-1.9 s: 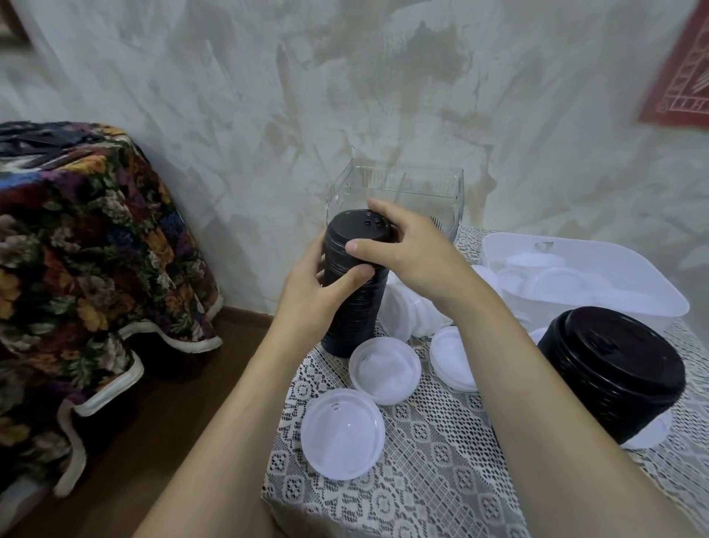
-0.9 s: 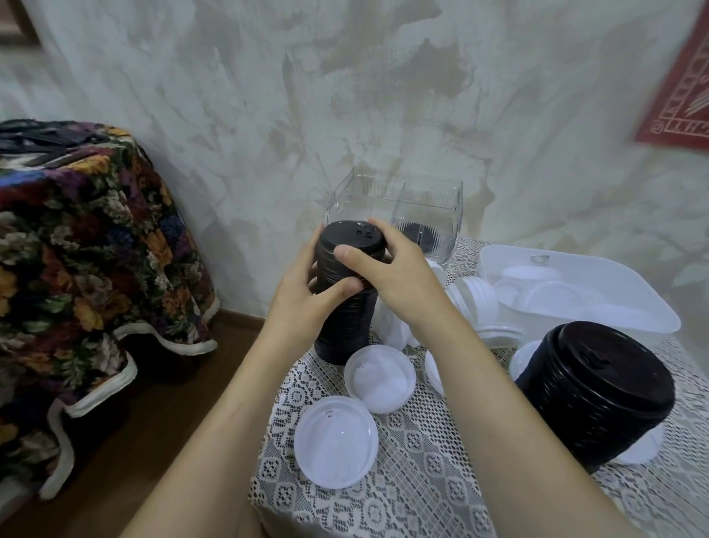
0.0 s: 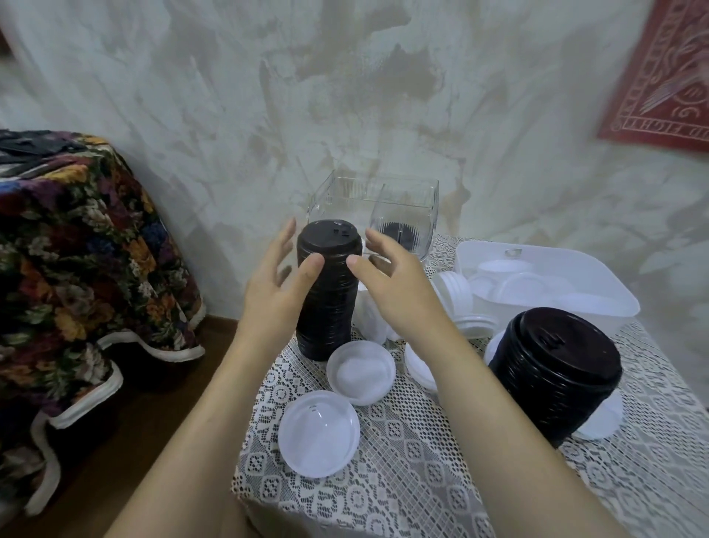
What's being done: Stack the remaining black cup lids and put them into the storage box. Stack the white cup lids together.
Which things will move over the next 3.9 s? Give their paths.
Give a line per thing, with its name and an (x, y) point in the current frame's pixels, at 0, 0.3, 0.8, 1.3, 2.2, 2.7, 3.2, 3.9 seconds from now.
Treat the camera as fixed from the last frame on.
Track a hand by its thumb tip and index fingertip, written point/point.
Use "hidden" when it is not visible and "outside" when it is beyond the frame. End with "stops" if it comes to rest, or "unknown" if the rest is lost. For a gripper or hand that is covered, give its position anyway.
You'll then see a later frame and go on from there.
stack of black cup lids: (553, 375) (553, 375) (553, 375) (551, 400) (705, 368) outside outside outside
left hand: (323, 257)/(299, 221) (339, 335)/(334, 304) (455, 440)/(457, 408) (517, 395)/(505, 376) (650, 376)/(624, 338) outside/(699, 307) (657, 359)/(644, 330) (666, 390)/(659, 356)
right hand: (348, 257)/(365, 227) (376, 357)/(388, 304) (517, 518)/(494, 450) (591, 422)/(558, 395) outside outside outside/(708, 330) (688, 388)/(691, 347)

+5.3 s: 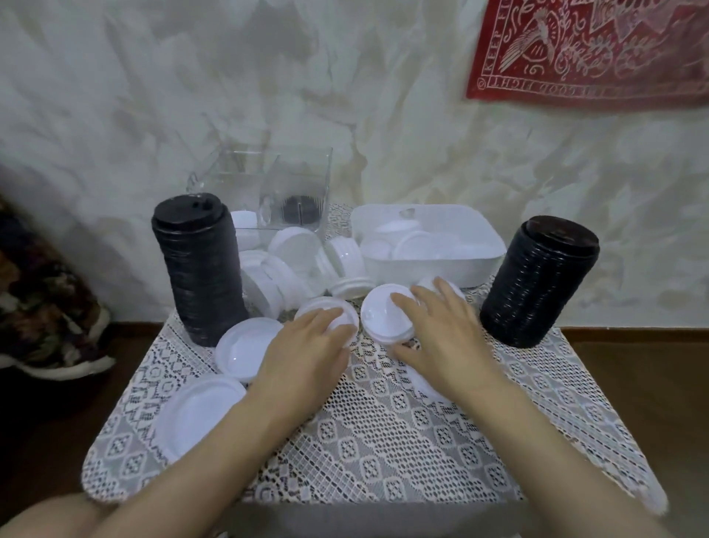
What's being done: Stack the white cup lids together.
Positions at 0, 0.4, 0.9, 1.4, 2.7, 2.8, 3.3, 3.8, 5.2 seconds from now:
white cup lid: (389, 312) (404, 312) (425, 349) (417, 366) (402, 385) (402, 385) (402, 385) (402, 385) hidden
white cup lid: hidden hidden (397, 317) (397, 317) (397, 317) (397, 317) (385, 315) (392, 311) (399, 363)
left hand: (336, 359)/(345, 340) (348, 346)/(345, 349) (345, 355)/(345, 351) (350, 368)/(362, 350) (411, 434)/(394, 344) (410, 431)/(394, 345) (410, 425)/(392, 338) (407, 416)/(387, 330) (395, 401)/(374, 318)
right hand: (387, 342)/(395, 288) (397, 345)/(407, 288) (419, 385)/(418, 318) (421, 406)/(409, 338) (423, 345)/(411, 317) (412, 344)/(399, 306) (403, 334)/(391, 309) (397, 329)/(403, 314) (399, 396)/(400, 334)

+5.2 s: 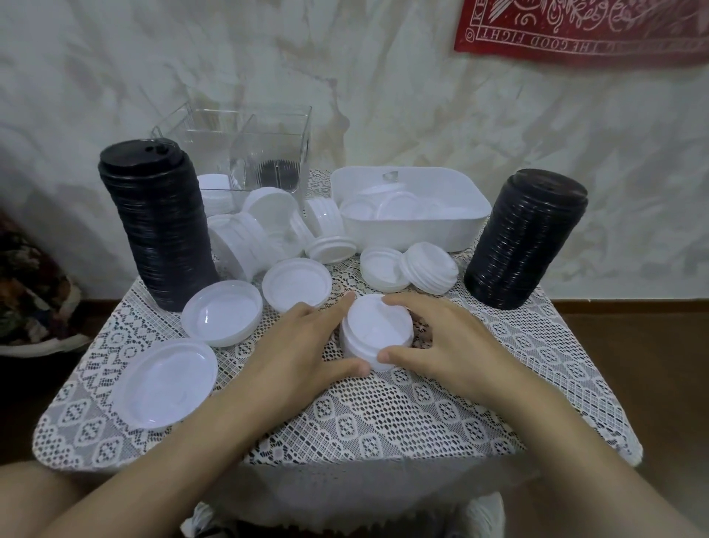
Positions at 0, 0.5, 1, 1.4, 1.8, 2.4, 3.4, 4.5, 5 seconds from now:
white cup lid: (297, 285) (297, 285) (297, 285) (297, 285) (297, 285) (297, 285) (365, 288) (369, 322) (369, 322)
left hand: (374, 360)/(353, 277) (376, 352)/(357, 280) (388, 354)/(358, 278) (389, 353)/(359, 282) (381, 358)/(358, 290) (361, 366)/(341, 293) (381, 343)/(356, 253) (379, 371)/(346, 273) (370, 365)/(349, 279)
right hand: (378, 356)/(380, 294) (388, 346)/(384, 295) (388, 340)/(383, 306) (423, 286)/(431, 253) (408, 278)/(390, 258) (340, 283)/(326, 276) (403, 285)/(395, 291) (373, 358)/(370, 286) (377, 360)/(370, 284)

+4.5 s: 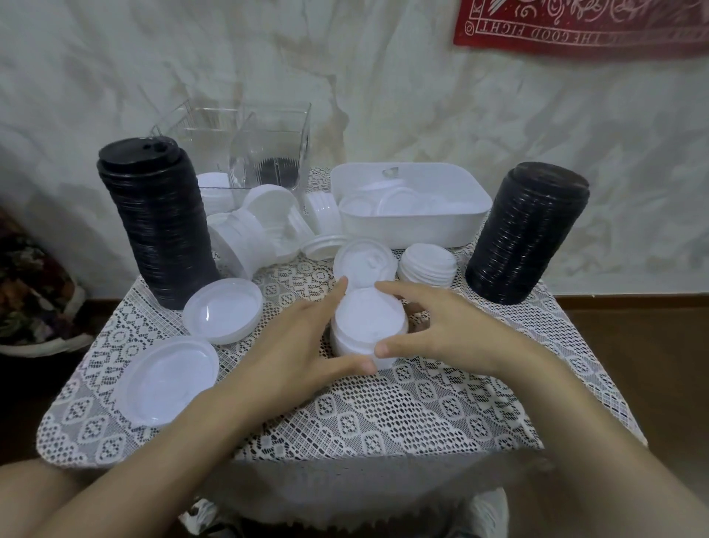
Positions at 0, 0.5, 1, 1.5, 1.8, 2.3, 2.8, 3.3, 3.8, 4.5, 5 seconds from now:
white cup lid: (369, 317) (369, 317) (373, 322) (380, 312) (372, 321) (392, 297) (374, 322) (373, 325) stops
white cup lid: (223, 310) (223, 310) (223, 310) (223, 310) (223, 310) (223, 310) (223, 310) (223, 310) (223, 310) (223, 310) (265, 292)
left hand: (380, 366)/(346, 269) (371, 360)/(349, 275) (370, 370)/(363, 287) (367, 371)/(350, 275) (366, 372)/(353, 276) (373, 365)/(371, 288) (375, 369)/(368, 295) (371, 358)/(379, 289) (370, 357)/(360, 289) (327, 318)/(324, 293) (276, 299)/(271, 304)
right hand: (373, 354)/(370, 282) (377, 355)/(370, 280) (388, 358)/(372, 294) (392, 346)/(381, 279) (393, 355)/(369, 293) (403, 320)/(394, 266) (380, 358)/(368, 291) (376, 366)/(365, 291) stops

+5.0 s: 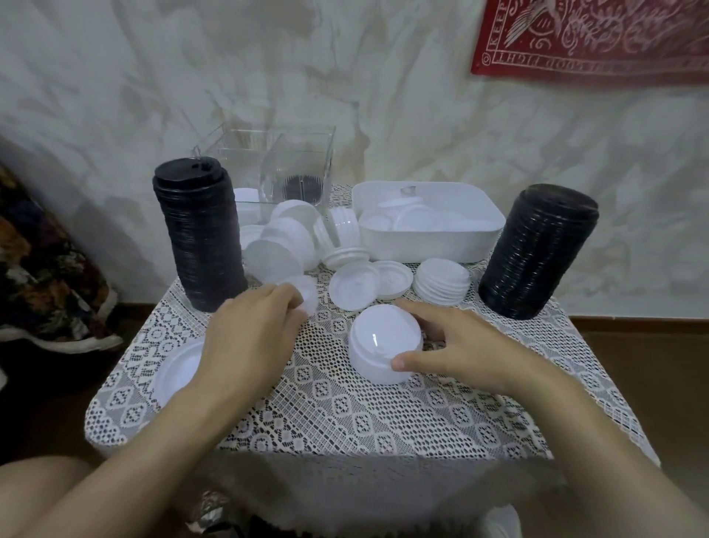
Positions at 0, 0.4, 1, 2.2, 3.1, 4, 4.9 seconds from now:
white cup lid: (290, 297) (368, 278) (381, 257) (375, 285) (387, 325) hidden hidden
white cup lid: (179, 371) (179, 371) (179, 371) (179, 371) (212, 365) (372, 286) (392, 325)
left hand: (299, 304)/(295, 309) (363, 290)/(360, 292) (328, 265)/(332, 269) (348, 289)/(354, 278) (289, 362)/(275, 320) (402, 292)/(388, 254) (378, 338)/(373, 293)
right hand: (391, 367)/(385, 299) (370, 312)/(387, 247) (382, 303)/(408, 218) (371, 323)/(385, 249) (393, 361)/(381, 305) (373, 333)/(382, 261) (399, 362)/(382, 315)

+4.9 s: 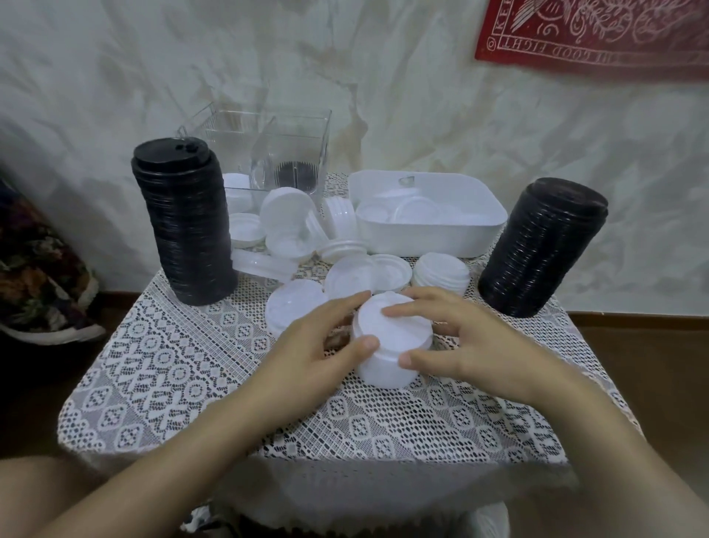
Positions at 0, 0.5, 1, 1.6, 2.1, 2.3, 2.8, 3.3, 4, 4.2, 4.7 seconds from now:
white cup lid: (296, 306) (296, 306) (299, 306) (302, 269) (405, 320) (407, 322) (410, 332) stops
white cup lid: (351, 277) (351, 277) (351, 277) (351, 277) (351, 277) (351, 277) (320, 301) (348, 262) (400, 255) (405, 261) (439, 276)
left hand: (377, 338)/(371, 290) (370, 325)/(364, 290) (318, 322)/(318, 295) (335, 286)/(335, 278) (400, 338)/(390, 296) (363, 306)/(371, 285) (335, 320)/(330, 311) (316, 250)/(331, 255) (357, 262)/(376, 261) (362, 265)/(378, 268) (415, 367)/(398, 279)
right hand: (399, 363)/(381, 313) (396, 370)/(383, 312) (395, 357)/(392, 296) (393, 354)/(391, 291) (400, 361)/(393, 280) (399, 352)/(395, 287) (400, 354)/(396, 285) (394, 317)/(402, 257) (376, 298)/(408, 205) (380, 300)/(412, 210) (426, 307)/(442, 235)

